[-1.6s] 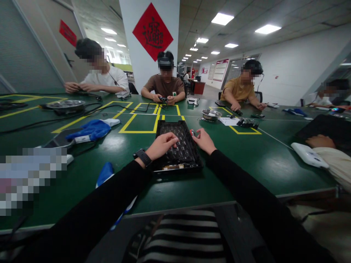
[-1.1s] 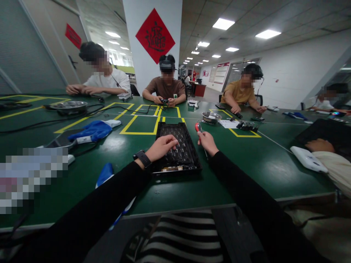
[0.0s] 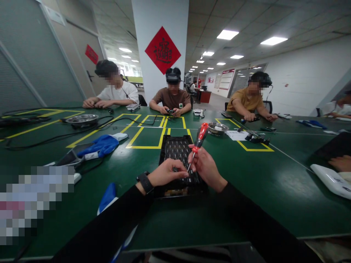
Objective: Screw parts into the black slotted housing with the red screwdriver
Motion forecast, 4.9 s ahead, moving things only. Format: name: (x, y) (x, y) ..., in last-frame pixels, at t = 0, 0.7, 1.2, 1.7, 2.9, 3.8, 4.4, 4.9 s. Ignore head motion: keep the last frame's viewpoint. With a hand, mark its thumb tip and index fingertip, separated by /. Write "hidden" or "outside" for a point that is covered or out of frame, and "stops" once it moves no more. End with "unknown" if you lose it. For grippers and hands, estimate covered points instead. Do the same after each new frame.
red and black screwdriver: (197, 145) (193, 145) (193, 149) (192, 152) (193, 149) stops
left hand: (188, 175)/(187, 176) (189, 172)/(186, 172) (189, 178)/(186, 178) (189, 182)/(187, 180) stops
right hand: (199, 149)/(191, 146) (196, 153)/(191, 149) (197, 152)/(188, 149) (191, 159)/(192, 151) (195, 156)/(188, 150) (194, 156)/(191, 153) (198, 153)/(189, 150) (197, 153)/(190, 150)

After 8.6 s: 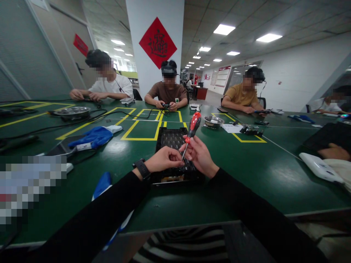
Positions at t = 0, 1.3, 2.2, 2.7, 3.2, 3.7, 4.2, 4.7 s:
red and black screwdriver: (189, 136) (190, 137) (191, 137) (189, 136) (190, 136) (203, 132) (194, 143) (190, 142)
left hand: (185, 165)/(182, 166) (185, 165)/(184, 164) (184, 168)/(183, 164) (185, 167)/(183, 165) (185, 168)/(182, 165) (181, 152)/(171, 156) (166, 142)/(155, 148) (167, 143)/(157, 149)
right hand: (192, 139)/(186, 138) (193, 139)/(187, 138) (188, 143)/(188, 139) (190, 142)/(189, 138) (192, 141)/(186, 135) (203, 135)/(201, 133) (196, 148)/(199, 151) (176, 154)/(177, 153)

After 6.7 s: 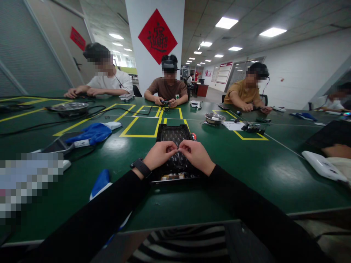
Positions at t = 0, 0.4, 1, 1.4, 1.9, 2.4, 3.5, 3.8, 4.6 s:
red and black screwdriver: (194, 138) (194, 138) (194, 138) (194, 138) (194, 138) (196, 139) (197, 140) (209, 129) (187, 126)
left hand: (178, 151)/(177, 152) (174, 149)/(177, 150) (177, 145)/(176, 153) (177, 145)/(177, 153) (178, 145)/(176, 153) (177, 146)/(177, 152) (164, 117)/(168, 121) (187, 122)/(185, 126) (191, 156)/(187, 160)
right hand: (181, 149)/(181, 150) (183, 161)/(182, 161) (184, 171)/(183, 172) (184, 170)/(183, 172) (184, 170)/(185, 172) (197, 140)/(196, 141) (196, 143)/(200, 148) (207, 130)/(203, 136) (193, 131)/(185, 128)

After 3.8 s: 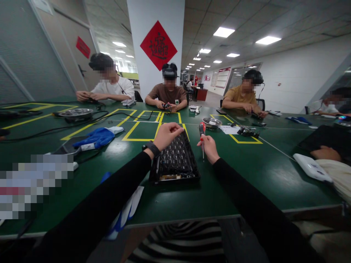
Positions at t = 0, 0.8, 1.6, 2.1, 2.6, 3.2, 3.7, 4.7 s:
red and black screwdriver: (202, 134) (181, 133) (186, 133) (186, 136) (186, 135) (184, 139) stops
left hand: (183, 128)/(181, 132) (186, 158)/(183, 162) (184, 158)/(184, 161) (185, 161)/(185, 162) (184, 159)/(183, 162) (184, 166)/(185, 165) stops
right hand: (202, 135)/(199, 140) (188, 136)/(181, 133) (191, 140)/(180, 138) (190, 143)/(185, 138) (190, 142)/(182, 137) (186, 148)/(184, 141) (189, 145)/(185, 142) (189, 144)/(181, 144)

